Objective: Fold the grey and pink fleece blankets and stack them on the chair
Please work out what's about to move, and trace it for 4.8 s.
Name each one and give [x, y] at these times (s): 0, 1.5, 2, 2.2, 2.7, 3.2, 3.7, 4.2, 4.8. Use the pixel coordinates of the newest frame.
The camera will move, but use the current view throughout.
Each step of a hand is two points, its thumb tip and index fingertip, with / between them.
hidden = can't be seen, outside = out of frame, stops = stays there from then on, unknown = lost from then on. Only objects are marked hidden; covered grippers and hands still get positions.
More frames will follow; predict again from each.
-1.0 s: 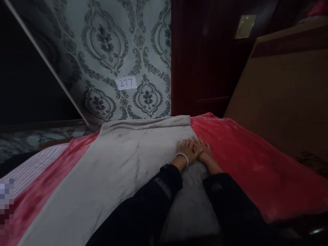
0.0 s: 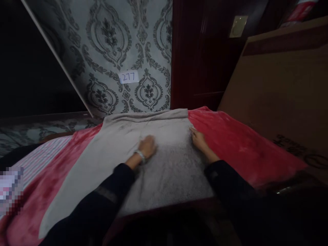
left hand: [163, 144]/[161, 139] [209, 173]/[202, 156] [100, 181]/[99, 171] unknown
right hand: [193, 135]/[188, 129] [198, 151]/[192, 143] [198, 151]/[193, 144] [198, 151]/[193, 143] [190, 161]/[187, 152] [190, 163]/[187, 154] [189, 163]/[187, 155] [177, 162]/[173, 152] [162, 139]/[161, 134]

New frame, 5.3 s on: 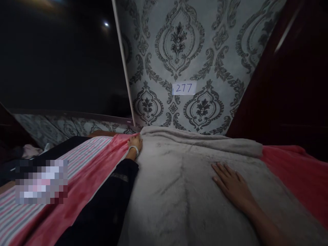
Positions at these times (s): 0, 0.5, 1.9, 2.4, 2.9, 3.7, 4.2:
right hand: [213, 177]/[211, 165] [213, 177]/[212, 165] [243, 165]/[243, 158] [273, 203]/[271, 186] outside/[276, 223] outside outside

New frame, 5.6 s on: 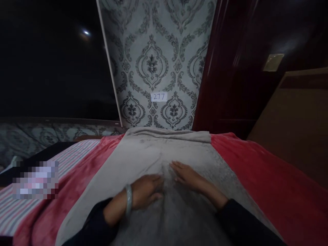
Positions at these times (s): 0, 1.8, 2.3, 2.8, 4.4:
left hand: [161, 200]/[168, 186] [120, 145]/[120, 146] [138, 148]/[139, 147] [141, 151]/[141, 153] [131, 152]/[132, 150]
right hand: [175, 180]/[169, 165] [217, 152]/[218, 149] [202, 151]/[201, 147] [193, 156]/[192, 155] [201, 157]/[200, 155]

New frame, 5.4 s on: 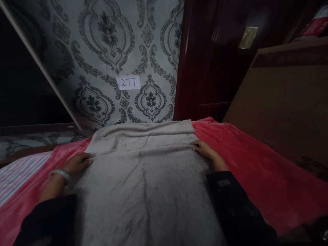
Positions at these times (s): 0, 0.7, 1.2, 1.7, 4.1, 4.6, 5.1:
grey fleece blanket: [145, 172] outside [151, 201] [152, 188] [148, 171] [154, 180] [153, 180]
left hand: [93, 162]/[91, 162] outside unknown
right hand: [193, 149]/[190, 147] [285, 119]/[276, 115] unknown

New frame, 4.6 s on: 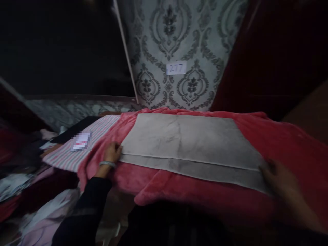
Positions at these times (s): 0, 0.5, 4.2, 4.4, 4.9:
grey fleece blanket: [182, 145] [182, 144] [178, 149] [177, 148] [166, 150]
left hand: [120, 147]/[119, 146] [120, 151]/[126, 147] [120, 154]/[117, 159] stops
right hand: [258, 164]/[257, 158] [249, 163]/[241, 156] unknown

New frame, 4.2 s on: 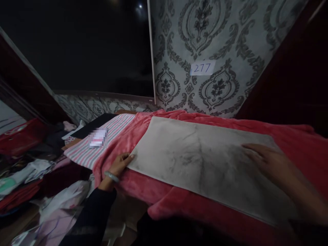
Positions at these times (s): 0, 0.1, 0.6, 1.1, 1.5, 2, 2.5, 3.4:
grey fleece blanket: [201, 159] [197, 154] [173, 151] [169, 145] [171, 145] [188, 147] [199, 152] [218, 155]
left hand: [137, 156]/[133, 161] [136, 154]/[133, 161] [135, 153]/[132, 162] [135, 152]/[131, 163] [135, 152]/[131, 162] [137, 150]/[131, 155] [137, 152]/[132, 151] [209, 170]/[211, 154]

